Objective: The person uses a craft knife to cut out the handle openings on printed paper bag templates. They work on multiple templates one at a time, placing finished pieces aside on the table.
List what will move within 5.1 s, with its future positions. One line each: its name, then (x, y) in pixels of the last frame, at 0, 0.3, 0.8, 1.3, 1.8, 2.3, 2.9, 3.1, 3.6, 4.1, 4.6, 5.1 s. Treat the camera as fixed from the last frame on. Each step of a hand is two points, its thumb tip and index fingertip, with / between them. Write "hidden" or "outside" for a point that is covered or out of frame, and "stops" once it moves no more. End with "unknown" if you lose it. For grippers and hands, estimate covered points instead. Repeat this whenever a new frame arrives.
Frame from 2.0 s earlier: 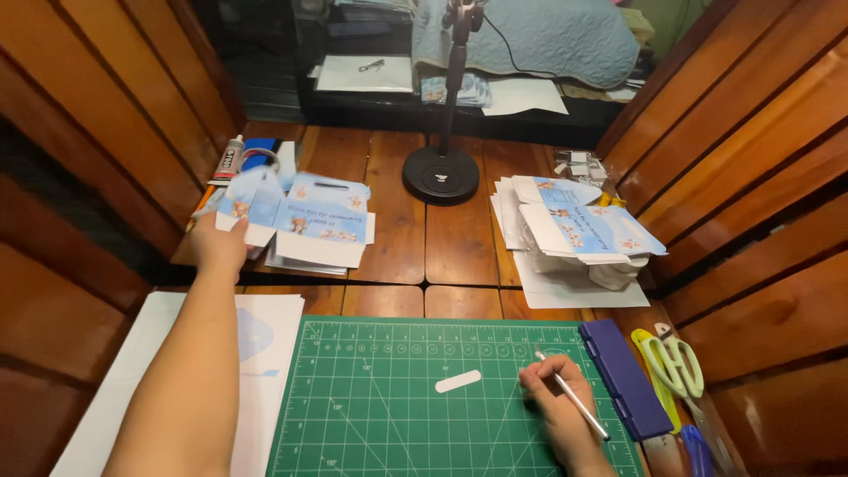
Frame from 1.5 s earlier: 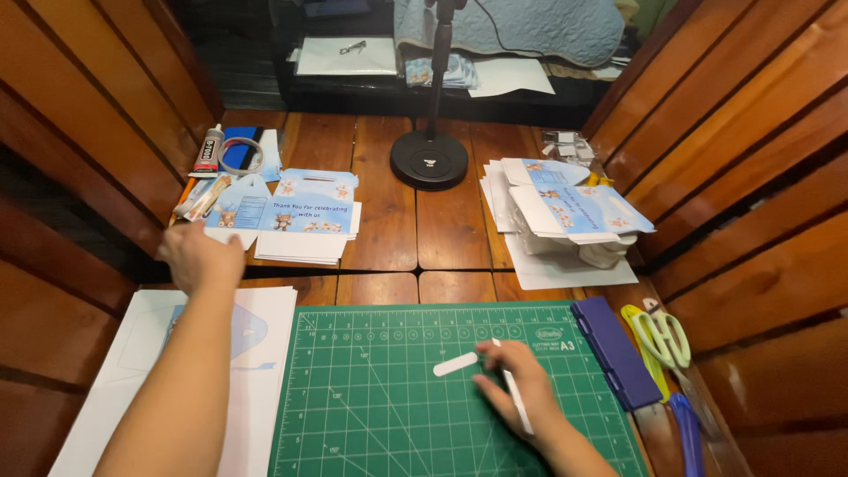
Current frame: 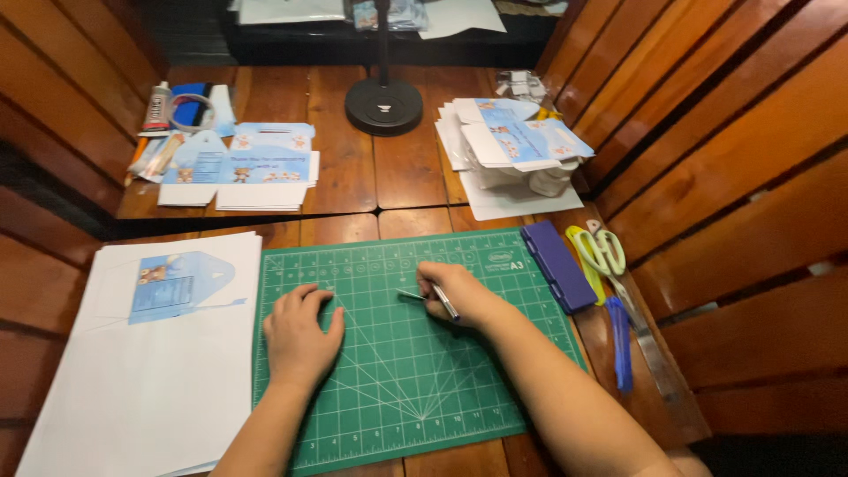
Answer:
blue teddy-bear bag template: (518, 135) (518, 135) (518, 135) (530, 130) (506, 118) (529, 219) (528, 226) (526, 228) (528, 230) (528, 209) (527, 227) (516, 229)
stack of blue bag templates: (513, 142) (513, 142) (513, 142) (525, 137) (503, 123) (529, 226) (528, 232) (526, 234) (527, 236) (530, 250) (533, 246) (526, 241)
silver craft knife: (444, 301) (536, 333) (601, 269) (490, 172) (536, 146) (597, 298) (609, 274) (606, 266) (613, 263) (628, 267) (631, 271) (627, 265)
small white oblong paper cutout: (412, 295) (500, 304) (559, 329) stops
left hand: (338, 312)/(329, 299) (338, 312)/(328, 298) (338, 315)/(330, 298) (337, 313)/(329, 299) (336, 311)/(330, 299) (344, 306)/(335, 292) (475, 254)/(450, 233) (471, 256)/(448, 229) (467, 239)/(455, 223) (464, 228)/(448, 210) (467, 263)/(451, 225) (543, 286)/(540, 254)
right hand: (430, 308)/(428, 294) (524, 329)/(527, 323) (562, 250)/(575, 251) (503, 159)/(489, 163) (536, 122)/(527, 128) (580, 275)/(572, 262) (592, 261)/(606, 256) (589, 255)/(606, 252) (584, 248)/(600, 251) (602, 244)/(620, 246) (600, 247)/(622, 248) (591, 236)/(603, 243)

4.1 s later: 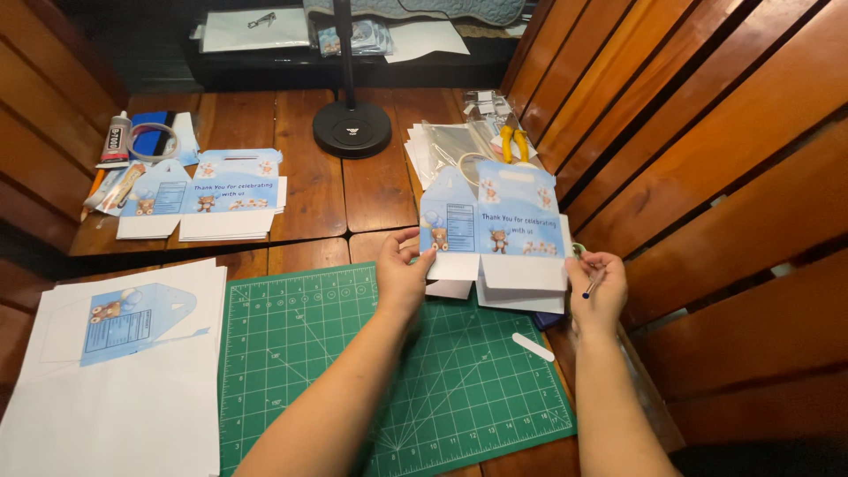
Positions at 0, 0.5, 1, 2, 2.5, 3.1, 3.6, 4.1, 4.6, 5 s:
blue teddy-bear bag template: (496, 228) (497, 245) (486, 248) (483, 242) (453, 198) (332, 316) (359, 280) (357, 284) (368, 291) (373, 292)
stack of blue bag templates: (500, 268) (503, 263) (495, 259) (488, 254) (505, 255) (490, 271) stops
silver craft knife: (594, 281) (597, 284) (592, 279) (587, 276) (605, 268) (427, 388) (430, 351) (427, 350) (440, 349) (449, 349)
left hand: (432, 250)/(417, 232) (438, 284)/(421, 246) (513, 303)/(509, 272) (538, 270)/(521, 238) (432, 233)/(441, 201) (299, 284)/(261, 220) (288, 328)/(244, 299) (286, 346)/(273, 330) (309, 359)/(293, 335) (327, 351)/(310, 325)
right hand: (568, 259)/(585, 260) (566, 262)/(587, 262) (556, 252)/(568, 258) (549, 242)/(563, 243) (586, 253)/(591, 248) (366, 444)/(406, 374) (383, 334)/(413, 328) (380, 332)/(413, 324) (398, 331)/(422, 325) (405, 331)/(435, 324)

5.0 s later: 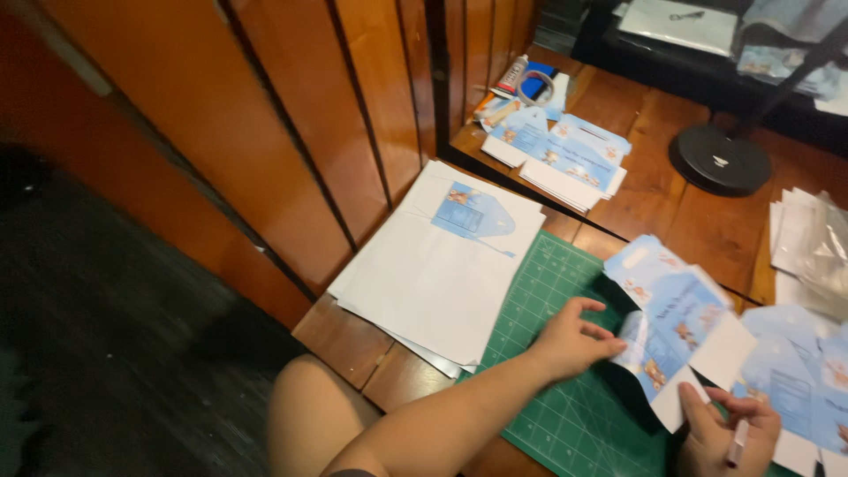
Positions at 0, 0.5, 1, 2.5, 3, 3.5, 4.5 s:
blue teddy-bear bag template: (676, 326) (673, 342) (659, 332) (661, 314) stops
silver craft knife: (738, 441) (734, 454) (785, 476) (638, 352) (625, 345) (618, 353) (626, 363)
left hand: (624, 347)/(603, 312) (609, 336)/(601, 306) (589, 391)/(595, 365) (577, 385)/(579, 355) (581, 362)/(581, 343) stops
right hand: (690, 385)/(736, 406) (688, 404)/(716, 412) (786, 425)/(726, 417) (600, 331)/(600, 325) (591, 328)/(592, 323) (587, 332)/(590, 329) (597, 334)/(602, 337)

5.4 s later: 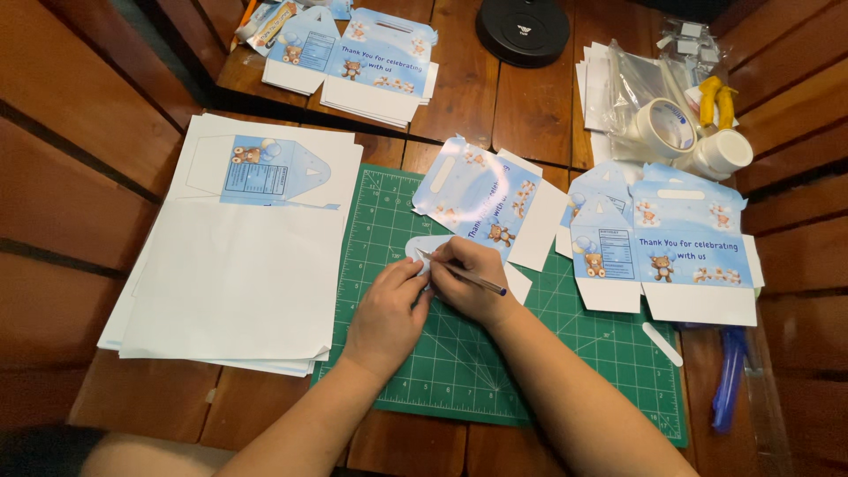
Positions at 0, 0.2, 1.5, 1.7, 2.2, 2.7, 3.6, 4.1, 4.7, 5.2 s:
blue teddy-bear bag template: (482, 224) (482, 224) (482, 224) (482, 224) (482, 224) (482, 224) (482, 224) (483, 226) (460, 214) (464, 217)
silver craft knife: (466, 274) (467, 274) (465, 278) (466, 278) (468, 280) (471, 282) (478, 278) (546, 283) (534, 282) (526, 312)
left hand: (432, 292)/(429, 277) (432, 292)/(430, 276) (429, 293)/(427, 277) (430, 293)/(427, 277) (430, 292)/(427, 275) (431, 291)/(428, 274) (431, 289)/(428, 274) (440, 298)/(425, 271) (473, 343)/(477, 288) (469, 338)/(468, 293)
right hand: (431, 261)/(437, 264) (431, 261)/(437, 263) (431, 264)/(440, 270) (432, 265)/(442, 271) (435, 266)/(444, 273) (441, 271)/(446, 276) (445, 268)/(450, 275) (511, 264)/(517, 260) (495, 273)/(497, 269) (492, 297)/(491, 290)

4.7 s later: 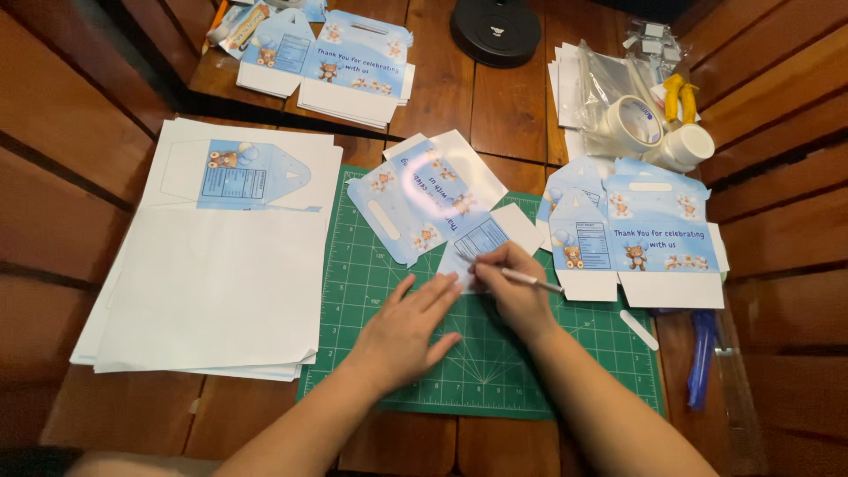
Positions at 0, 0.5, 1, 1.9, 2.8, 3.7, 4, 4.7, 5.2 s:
blue teddy-bear bag template: (441, 212) (445, 216) (445, 216) (445, 216) (445, 216) (445, 216) (449, 217) (442, 215) (388, 223)
silver craft knife: (515, 276) (509, 306) (504, 311) (501, 316) (507, 320) (517, 310) (561, 281) (551, 285) (543, 288)
left hand: (458, 338)/(460, 285) (455, 333)/(452, 289) (454, 333)/(453, 291) (453, 333)/(453, 291) (454, 333)/(452, 290) (454, 333)/(452, 291) (460, 275)/(451, 249) (406, 164)/(394, 150) (340, 239)/(295, 205)
right hand: (477, 269)/(479, 265) (476, 293)/(475, 286) (474, 294)/(477, 292) (474, 295)/(481, 303) (481, 296)/(489, 308) (485, 297)/(485, 298) (524, 273)/(535, 273) (515, 272)/(524, 270) (503, 275)/(512, 272)

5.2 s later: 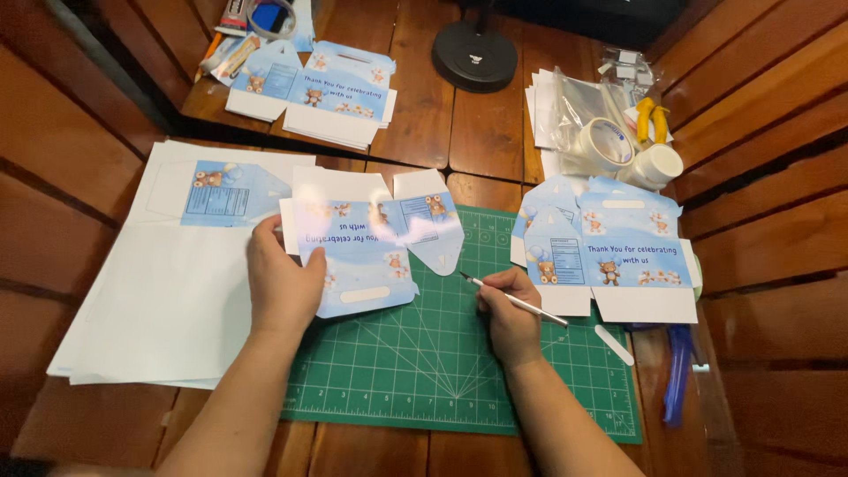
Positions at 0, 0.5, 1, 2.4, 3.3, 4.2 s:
silver craft knife: (517, 301) (504, 281) (483, 288) (481, 291) (484, 297) (483, 300)
left hand: (316, 253)/(274, 221) (422, 293)/(424, 265) stops
right hand: (478, 288)/(487, 286) (467, 272)/(471, 267) (455, 274)/(456, 268) (452, 275)/(454, 277) (454, 281)/(457, 285) (456, 284)/(461, 291)

